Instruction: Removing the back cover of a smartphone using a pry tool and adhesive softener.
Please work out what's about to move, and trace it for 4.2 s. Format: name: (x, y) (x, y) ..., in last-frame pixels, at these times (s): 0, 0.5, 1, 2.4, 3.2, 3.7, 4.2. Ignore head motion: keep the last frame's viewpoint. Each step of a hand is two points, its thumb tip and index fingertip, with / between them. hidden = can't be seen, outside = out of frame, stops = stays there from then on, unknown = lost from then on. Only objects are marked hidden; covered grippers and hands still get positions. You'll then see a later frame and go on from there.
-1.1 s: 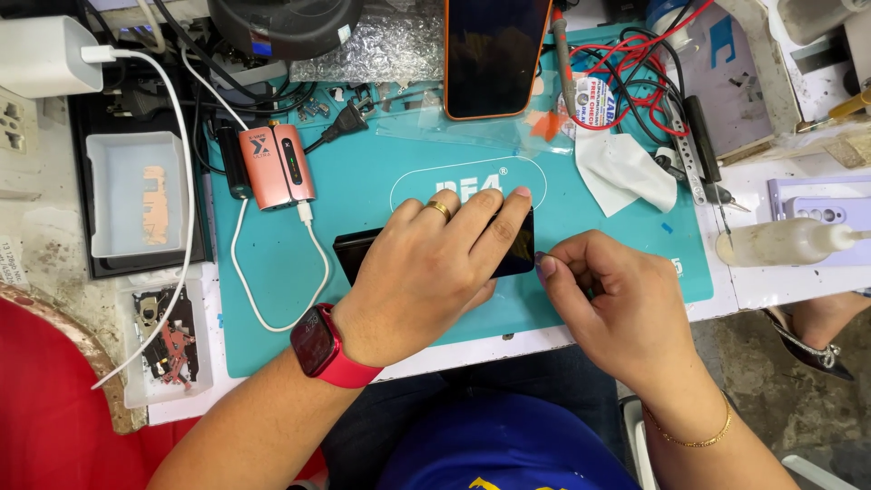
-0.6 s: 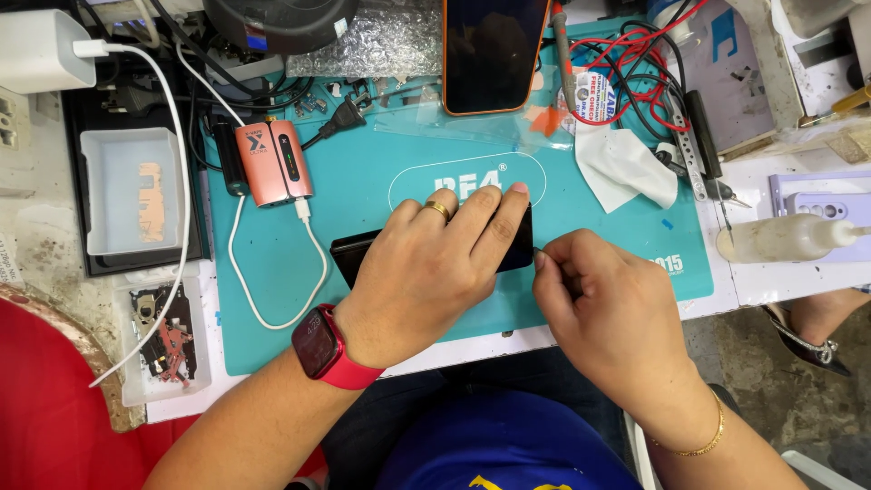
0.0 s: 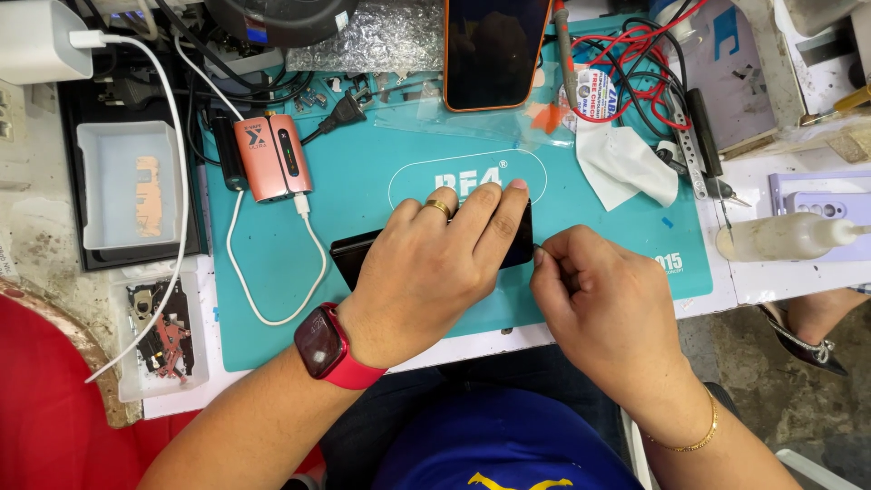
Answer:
metal pry tool with blue and black handle: hidden (572, 311) hidden (568, 305) (564, 281) stops
translucent needle-tip squeeze bottle: (785, 237) (785, 237) (785, 237) (785, 237) (785, 237) (780, 240) (681, 241)
left hand: (481, 209)/(511, 185) (470, 244)/(512, 185) (478, 259)/(516, 184) (478, 260)/(510, 185) (494, 262)/(498, 178) (461, 191)/(464, 129) (443, 182)/(453, 131)
right hand: (545, 259)/(553, 267) (547, 254)/(551, 271) (549, 256)/(554, 267) (542, 252)/(544, 270) (687, 258)/(684, 250) (729, 251)/(829, 224) (686, 255)/(646, 214)

